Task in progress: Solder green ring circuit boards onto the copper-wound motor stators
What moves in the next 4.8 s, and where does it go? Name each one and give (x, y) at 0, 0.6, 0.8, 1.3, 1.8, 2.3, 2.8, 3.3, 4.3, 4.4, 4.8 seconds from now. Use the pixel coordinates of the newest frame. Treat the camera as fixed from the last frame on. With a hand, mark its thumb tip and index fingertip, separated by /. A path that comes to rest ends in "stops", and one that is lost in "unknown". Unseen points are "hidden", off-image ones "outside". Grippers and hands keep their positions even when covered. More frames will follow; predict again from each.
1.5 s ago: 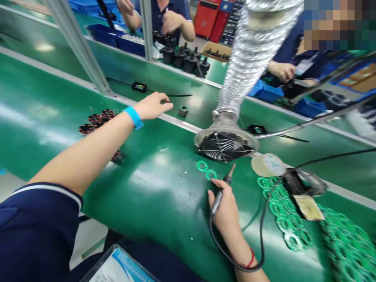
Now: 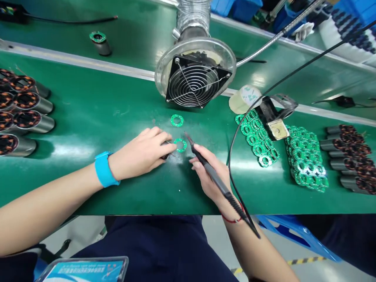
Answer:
soldering iron: (213, 174) (224, 174) (223, 173) (221, 175) (216, 179) (215, 181) (212, 179) (211, 179) (212, 177) (211, 175) (193, 163)
left hand: (163, 156)/(172, 150) (168, 153)/(170, 142) (167, 151)/(170, 141) (167, 151)/(170, 142) (168, 151)/(170, 142) (168, 151)/(171, 142) (168, 150)/(171, 141) stops
right hand: (194, 160)/(191, 147) (202, 163)/(199, 160) (203, 163)/(200, 159) (201, 165)/(199, 159) (196, 168)/(195, 162) (197, 171)/(197, 163) (194, 168)/(194, 160) (193, 169)/(192, 161) (195, 169)/(198, 156) (196, 167)/(202, 150) (182, 160)/(181, 145)

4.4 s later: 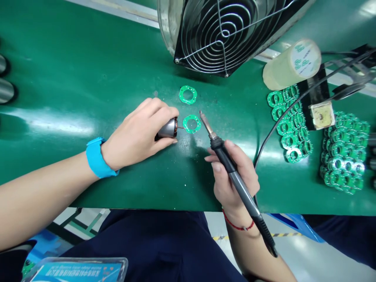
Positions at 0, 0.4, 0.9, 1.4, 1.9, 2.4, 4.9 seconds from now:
soldering iron: (235, 177) (208, 156) (219, 155) (223, 149) (251, 154) (207, 152) hidden
copper-wound motor stator: (169, 128) (168, 128) (167, 131) (183, 144) stops
green ring circuit board: (192, 124) (191, 123) (201, 130) (196, 137) (195, 138) (188, 141) (184, 142)
left hand: (174, 134)/(178, 123) (173, 134)/(176, 121) (178, 142)/(177, 122) (178, 145)/(186, 118) (147, 127)/(155, 127) (170, 135)/(177, 133) (179, 126)/(177, 133)
right hand: (211, 163)/(225, 141) (192, 150)/(193, 131) (197, 146)/(211, 127) (195, 144)/(207, 120) (231, 134)/(251, 118) (180, 150)/(189, 121) unknown

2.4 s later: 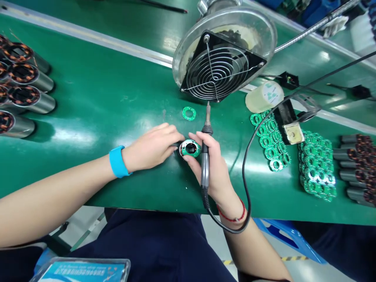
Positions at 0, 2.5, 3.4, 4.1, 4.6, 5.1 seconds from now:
soldering iron: (205, 157) hidden (217, 156) (209, 165) (258, 177) (232, 166)
left hand: (175, 143)/(181, 143) (182, 137)/(181, 142) (183, 154)/(182, 148) (188, 143)/(186, 146) (183, 140)/(183, 145) (181, 139)/(182, 145)

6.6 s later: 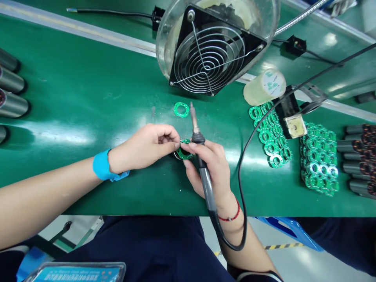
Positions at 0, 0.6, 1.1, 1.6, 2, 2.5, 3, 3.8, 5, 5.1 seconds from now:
soldering iron: (204, 170) (250, 194) (205, 162) (208, 161) (211, 167) (231, 174) (220, 179) (220, 197) (239, 183) (244, 192)
copper-wound motor stator: (183, 151) (184, 151) (184, 151) (180, 152) (179, 161) (187, 166) (184, 148) (185, 178) (187, 154) (189, 161)
green ring circuit board: (185, 150) (186, 149) (186, 149) (181, 148) (180, 158) (186, 163) (186, 160) (186, 179) (189, 164) (190, 168)
left hand: (180, 144)/(176, 148) (172, 143)/(172, 147) (173, 143)/(171, 148) (186, 149)/(189, 155) (184, 159)/(192, 161) (203, 159)/(184, 168) (180, 155)/(187, 138) (200, 177)/(198, 158) (184, 164)/(192, 137) (192, 167)/(191, 143)
right hand: (185, 159)/(180, 145) (223, 179)/(209, 164) (183, 162)/(193, 132) (177, 164)/(199, 138) (180, 170)/(199, 144) (204, 162)/(219, 152) (207, 164)/(205, 161) (181, 191)/(210, 160) (203, 171)/(215, 148) (203, 172)/(221, 149)

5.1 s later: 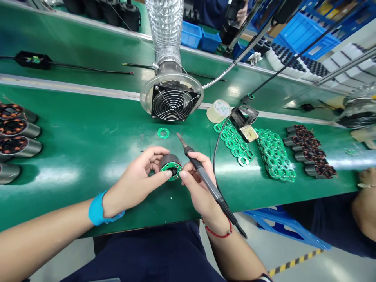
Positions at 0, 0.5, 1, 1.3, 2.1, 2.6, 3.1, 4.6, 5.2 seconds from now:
soldering iron: (206, 179) (198, 181) (203, 169) (197, 170) (180, 182) (194, 176) (187, 172) hidden (221, 159)
copper-wound motor stator: (170, 166) (169, 181) (167, 183) (168, 188) (161, 183) (169, 174) (169, 174) (66, 77) (66, 77)
green ring circuit board: (172, 171) (169, 181) (167, 183) (167, 188) (160, 182) (169, 172) (170, 170) (63, 69) (63, 69)
bunch of copper-wound motor stators: (18, 131) (18, 131) (18, 131) (18, 131) (18, 131) (18, 131) (18, 131) (14, 131) (101, 109)
left hand: (172, 169)/(171, 155) (172, 177)/(176, 169) (171, 179)/(177, 174) (171, 183)/(177, 180) (166, 177)/(169, 168) (174, 175)/(171, 174) (174, 173)/(171, 176) (26, 129)/(17, 115) (95, 97)/(84, 87)
right hand: (180, 171)/(189, 154) (182, 175)/(176, 168) (182, 174)/(188, 152) (178, 176)/(185, 158) (160, 196)/(163, 163) (170, 181)/(177, 164) (175, 185)/(174, 174) unknown

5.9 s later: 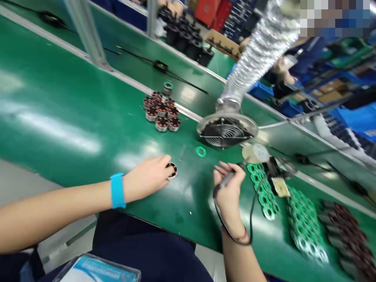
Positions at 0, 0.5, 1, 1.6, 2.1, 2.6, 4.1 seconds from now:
soldering iron: (226, 179) (203, 171) (213, 191) (221, 190) (245, 214) (242, 214) (237, 222)
green ring circuit board: (201, 151) (202, 153) (205, 173) (202, 173) stops
copper-wound motor stator: (171, 170) (183, 175) (193, 181) (183, 174) (191, 172) (193, 175) (197, 177)
left hand: (168, 179)/(169, 174) (170, 174)/(184, 163) (191, 188)/(196, 176) (184, 179)/(190, 172) (193, 178)/(194, 169) (193, 180)/(195, 172) (196, 182)/(200, 172)
right hand: (216, 170)/(226, 166) (196, 169)/(201, 158) (202, 187)/(209, 174) (214, 187)/(210, 178) (227, 197)/(227, 196) (225, 197)/(223, 197) (220, 202)/(222, 201)

